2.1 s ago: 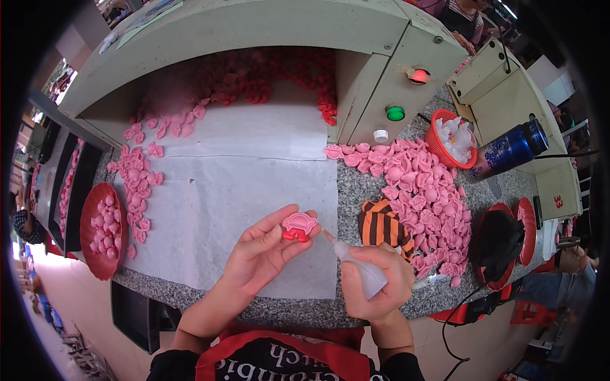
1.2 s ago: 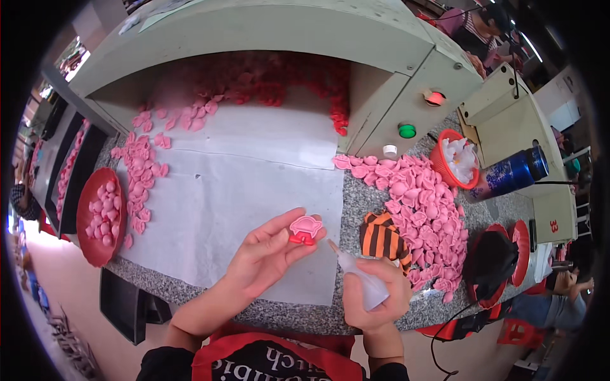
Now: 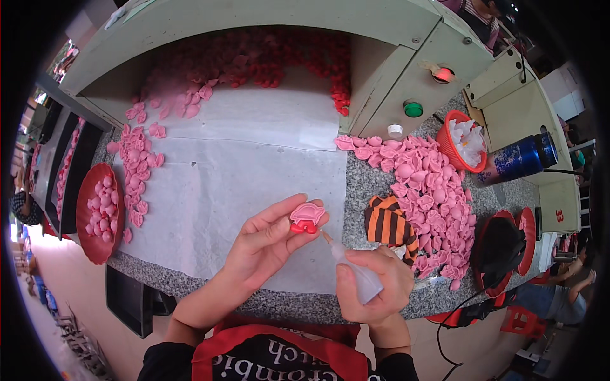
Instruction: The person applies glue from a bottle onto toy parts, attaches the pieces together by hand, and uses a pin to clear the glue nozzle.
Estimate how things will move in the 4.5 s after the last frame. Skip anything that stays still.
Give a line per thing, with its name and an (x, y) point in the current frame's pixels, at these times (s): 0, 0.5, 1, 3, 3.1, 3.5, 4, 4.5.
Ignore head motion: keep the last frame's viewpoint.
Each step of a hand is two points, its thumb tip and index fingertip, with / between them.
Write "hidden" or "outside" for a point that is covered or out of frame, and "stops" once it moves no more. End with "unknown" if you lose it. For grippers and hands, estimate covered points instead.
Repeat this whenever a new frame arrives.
translucent glue bottle: (362, 279) (365, 280) (367, 282) (368, 206) (376, 211) (360, 222) (361, 248) (361, 254)
pink toy body with red feet: (306, 217) (306, 217) hidden (286, 194) (286, 193) (298, 203) (313, 218) (318, 229)
pink toy shell half: hidden hidden hidden (339, 207) (343, 208) (342, 215) (329, 225) (327, 231)
right hand: (344, 265)/(356, 252) (344, 265)/(359, 253) (346, 267)/(360, 255) (351, 203)/(352, 204) (356, 207)/(360, 205) (354, 218)/(344, 204) (322, 240)/(335, 213) (322, 246)/(336, 221)

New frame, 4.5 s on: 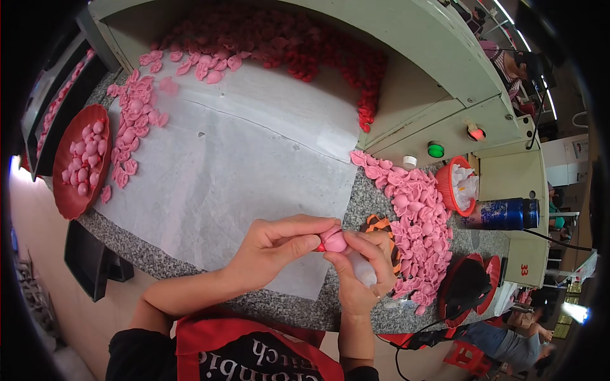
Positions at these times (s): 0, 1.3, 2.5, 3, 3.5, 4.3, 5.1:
translucent glue bottle: (362, 270) (351, 274) (366, 252) (353, 250) (352, 250) (382, 251) (355, 246)
pink toy body with red feet: (327, 238) (321, 238) (330, 238) (322, 236) (321, 242) (319, 228) (323, 248)
pink toy shell half: (335, 242) (326, 239) (338, 238) (329, 240) (323, 248) (314, 234) (322, 244)
left hand: (312, 240)/(331, 222) (308, 247)/(327, 230) (320, 259)/(330, 223) (318, 255)/(324, 226) (317, 256)/(323, 233) (311, 248)/(324, 213) (317, 251)/(331, 228)
right hand: (324, 254)/(346, 234) (318, 251)/(337, 240) (332, 250)/(337, 223) (334, 249)/(330, 219) (331, 253)/(334, 223) (354, 239)/(350, 222) (329, 251)/(328, 232)

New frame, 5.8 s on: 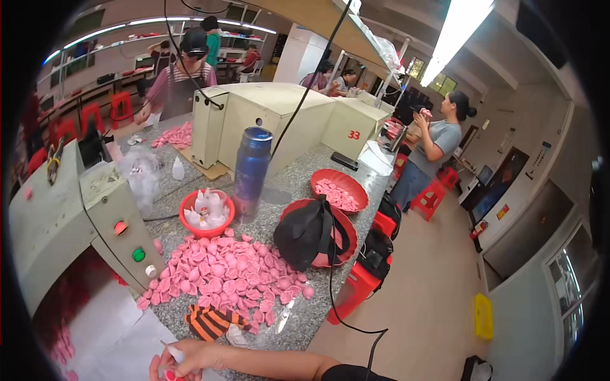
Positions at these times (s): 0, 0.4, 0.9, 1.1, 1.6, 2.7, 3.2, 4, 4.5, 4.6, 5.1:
translucent glue bottle: (177, 354) (176, 366) (247, 334) (269, 321) (275, 319) (205, 311) (203, 314) (213, 307) (215, 303) (224, 300) (222, 300)
pink toy body with red feet: (172, 373) (167, 379) (230, 343) (247, 326) (254, 326) (178, 320) (169, 327) (186, 316) (187, 319) (192, 314) (194, 314)
pink toy shell half: hidden hidden (227, 339) (246, 321) (255, 322) (180, 315) (171, 323) (189, 312) (186, 315) (191, 310) (192, 310)
orange and black striped cloth: (213, 322) (213, 322) (213, 322) (214, 322) (240, 314) (199, 282) stops
left hand: (172, 376)/(164, 353) outside/(158, 360) (196, 368)/(181, 350) (209, 335)/(206, 324) (223, 317)/(225, 310) (200, 334)/(170, 308) (178, 333)/(165, 314) (191, 320)/(181, 304) (182, 322)/(174, 305) (183, 317)/(177, 299) (191, 317)/(186, 297)
right hand: (175, 370)/(167, 361) outside/(166, 377) (233, 348)/(222, 335) (251, 331)/(241, 316) (258, 331)/(248, 314) (186, 325)/(178, 306) (185, 325)/(173, 314) (196, 312)/(190, 305) (194, 309)/(184, 302) (198, 308)/(189, 299) (200, 307)/(191, 296)

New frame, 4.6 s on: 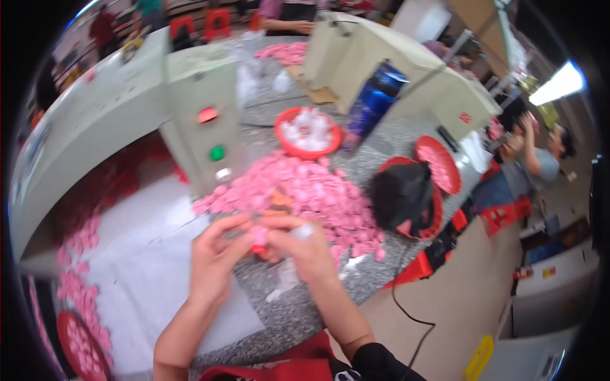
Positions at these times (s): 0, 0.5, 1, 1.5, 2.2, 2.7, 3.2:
translucent glue bottle: (301, 233) (300, 233) (293, 235) (281, 245) (279, 249) (278, 252) (297, 237)
pink toy body with red feet: (258, 239) (260, 239) (255, 233) (244, 236) (248, 241) (247, 248) (264, 232)
pink toy shell half: (259, 233) (260, 234) (253, 230) (238, 234) (241, 241) (242, 249) (260, 233)
left hand: (246, 239)/(246, 217) (256, 241)/(258, 218) (249, 237)/(248, 218) (232, 235)/(233, 221) (236, 243)/(232, 229) (235, 251)/(231, 240) (256, 241)/(257, 226)
right hand: (268, 234)/(260, 221) (271, 234)/(264, 218) (261, 234)/(256, 225) (249, 253)/(248, 228) (247, 257)/(250, 235) (247, 262)/(248, 244) (263, 245)/(267, 224)

